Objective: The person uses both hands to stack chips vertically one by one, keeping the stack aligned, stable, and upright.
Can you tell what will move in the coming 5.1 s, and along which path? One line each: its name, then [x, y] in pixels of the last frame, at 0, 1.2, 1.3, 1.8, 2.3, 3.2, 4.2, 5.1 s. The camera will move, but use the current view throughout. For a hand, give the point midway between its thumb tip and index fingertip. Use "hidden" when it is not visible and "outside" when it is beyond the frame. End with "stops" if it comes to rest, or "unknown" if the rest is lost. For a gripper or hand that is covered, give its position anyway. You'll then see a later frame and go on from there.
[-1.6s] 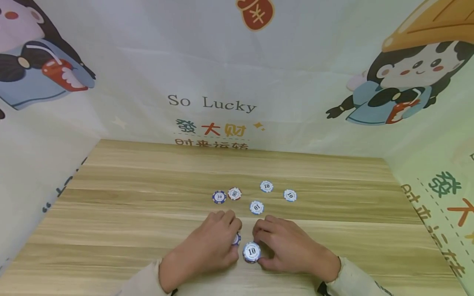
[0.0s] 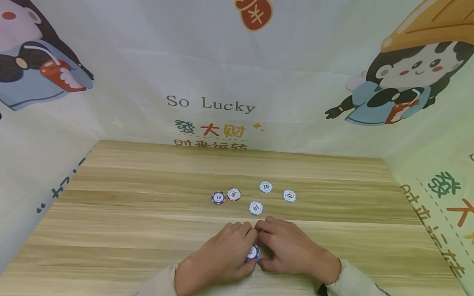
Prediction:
light blue poker chip: [256, 208] [256, 208] [256, 208] [256, 208] [256, 208] [256, 208] [260, 219] [262, 229]
right hand: [250, 244] [254, 241] [255, 239] [258, 225] [256, 210] [249, 205] [254, 216] [255, 224]

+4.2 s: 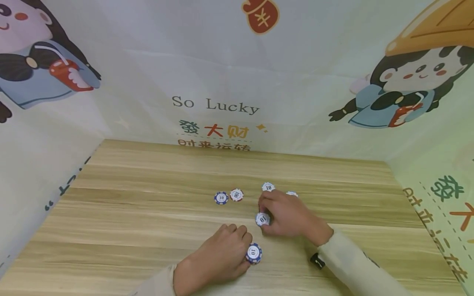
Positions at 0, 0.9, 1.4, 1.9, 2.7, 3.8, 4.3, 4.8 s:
light blue poker chip: [262, 220] [265, 230] [262, 239] [257, 247] [253, 252] stops
right hand: [257, 216] [257, 225] [255, 233] [250, 240] [246, 243] [258, 218] [272, 204] [281, 195]

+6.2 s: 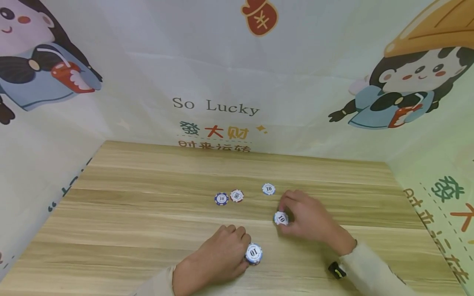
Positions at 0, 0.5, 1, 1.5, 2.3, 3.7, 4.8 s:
light blue poker chip: [281, 219] [268, 233] [259, 245] [254, 252] stops
right hand: [272, 214] [260, 228] [252, 238] [246, 244] [245, 243] [262, 188] [264, 194]

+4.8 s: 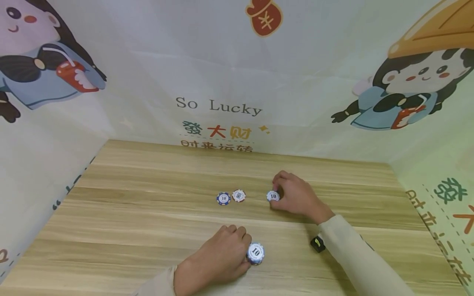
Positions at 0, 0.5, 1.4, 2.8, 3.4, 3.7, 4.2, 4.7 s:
light blue poker chip: [273, 197] [272, 205] [263, 235] [256, 252] stops
left hand: [241, 245] [241, 245] [243, 245] [242, 243] [240, 241] [235, 227] [232, 204] [231, 192]
right hand: [266, 194] [264, 203] [255, 230] [249, 245] [253, 245] stops

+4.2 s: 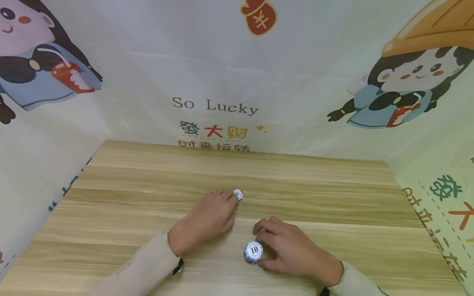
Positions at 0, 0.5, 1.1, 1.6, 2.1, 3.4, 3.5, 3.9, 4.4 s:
red and white poker chip: [237, 194] [237, 195] [238, 195] [237, 201] [241, 214] [254, 250] stops
left hand: [230, 203] [229, 191] [232, 191] [230, 197] [235, 208] [249, 241] [249, 241] [246, 232] [231, 205]

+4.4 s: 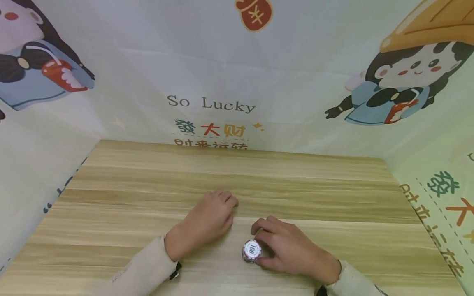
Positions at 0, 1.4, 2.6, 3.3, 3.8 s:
dark blue poker chip: hidden [221, 202] [232, 220] [247, 239] [253, 247]
left hand: [228, 204] [215, 195] [227, 212] [242, 231] [248, 236]

